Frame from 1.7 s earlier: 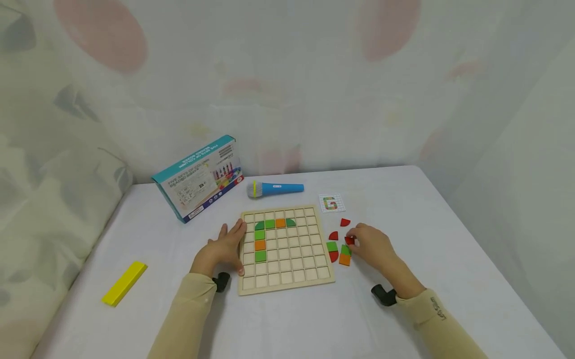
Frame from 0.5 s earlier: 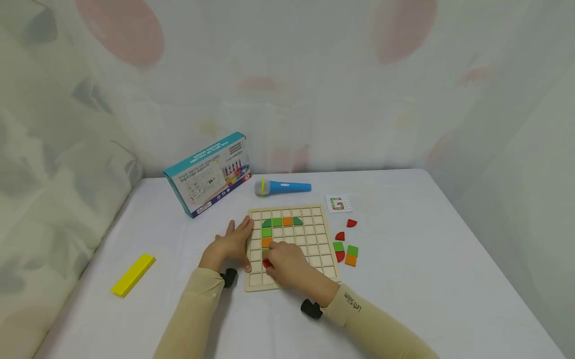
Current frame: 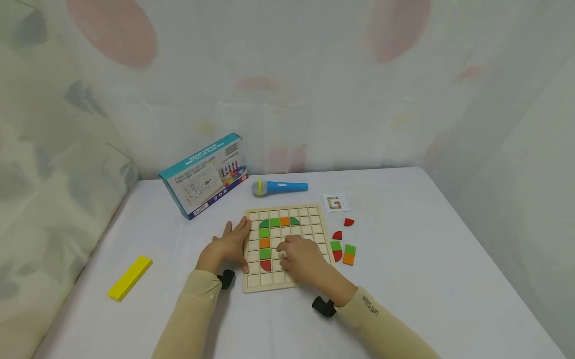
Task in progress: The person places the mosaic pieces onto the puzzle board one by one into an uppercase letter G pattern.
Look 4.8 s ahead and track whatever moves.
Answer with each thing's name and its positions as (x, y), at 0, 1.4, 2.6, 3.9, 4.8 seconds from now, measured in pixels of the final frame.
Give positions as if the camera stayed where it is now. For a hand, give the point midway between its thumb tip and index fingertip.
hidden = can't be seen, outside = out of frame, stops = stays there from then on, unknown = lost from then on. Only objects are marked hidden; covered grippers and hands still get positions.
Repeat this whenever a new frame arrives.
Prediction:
green square tile: (349, 250) (348, 246) (293, 253) (278, 264) (278, 264)
orange square tile: (349, 259) (349, 259) (349, 259) hidden (333, 249)
right hand: (273, 259) (344, 247) (287, 255) (318, 253) (325, 253)

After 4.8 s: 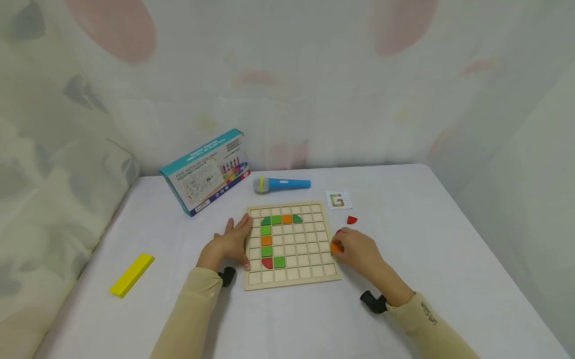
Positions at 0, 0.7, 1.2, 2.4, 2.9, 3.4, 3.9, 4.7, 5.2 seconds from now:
orange square tile: (335, 247) (293, 259) stops
red quarter-circle tile: (351, 219) (351, 219) (351, 219) (352, 219) (351, 218) (343, 222) (307, 254) (302, 258) (303, 259)
right hand: (327, 252) (284, 262) (281, 263) (347, 223) (345, 223) (334, 227) (300, 260) (293, 261) (324, 243)

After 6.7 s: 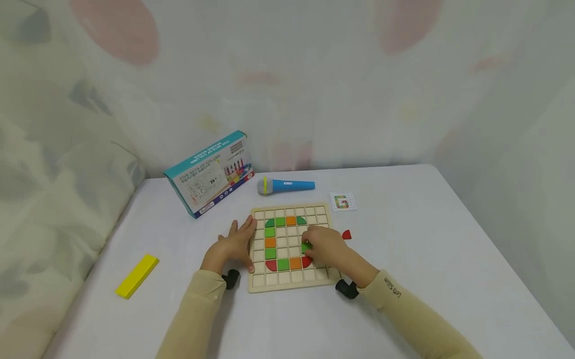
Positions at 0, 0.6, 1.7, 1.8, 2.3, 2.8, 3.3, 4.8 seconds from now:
red quarter-circle tile: (347, 235) (347, 235) (346, 234) (346, 234) (346, 235) (345, 236) (308, 236) (305, 239)
right hand: (298, 251) (301, 249) (340, 238) (340, 238) (337, 240) (337, 239) (300, 238) (337, 250)

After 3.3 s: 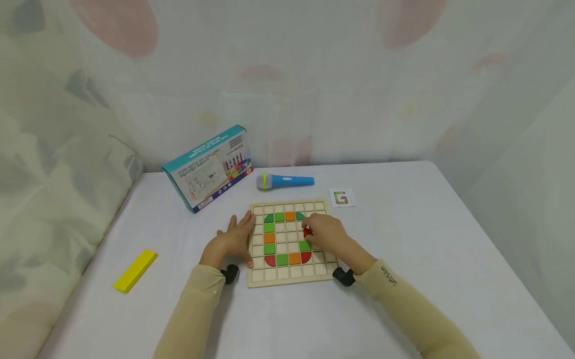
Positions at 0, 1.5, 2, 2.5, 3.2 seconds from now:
right hand: (299, 234) (335, 247) (340, 249) (338, 251) unknown

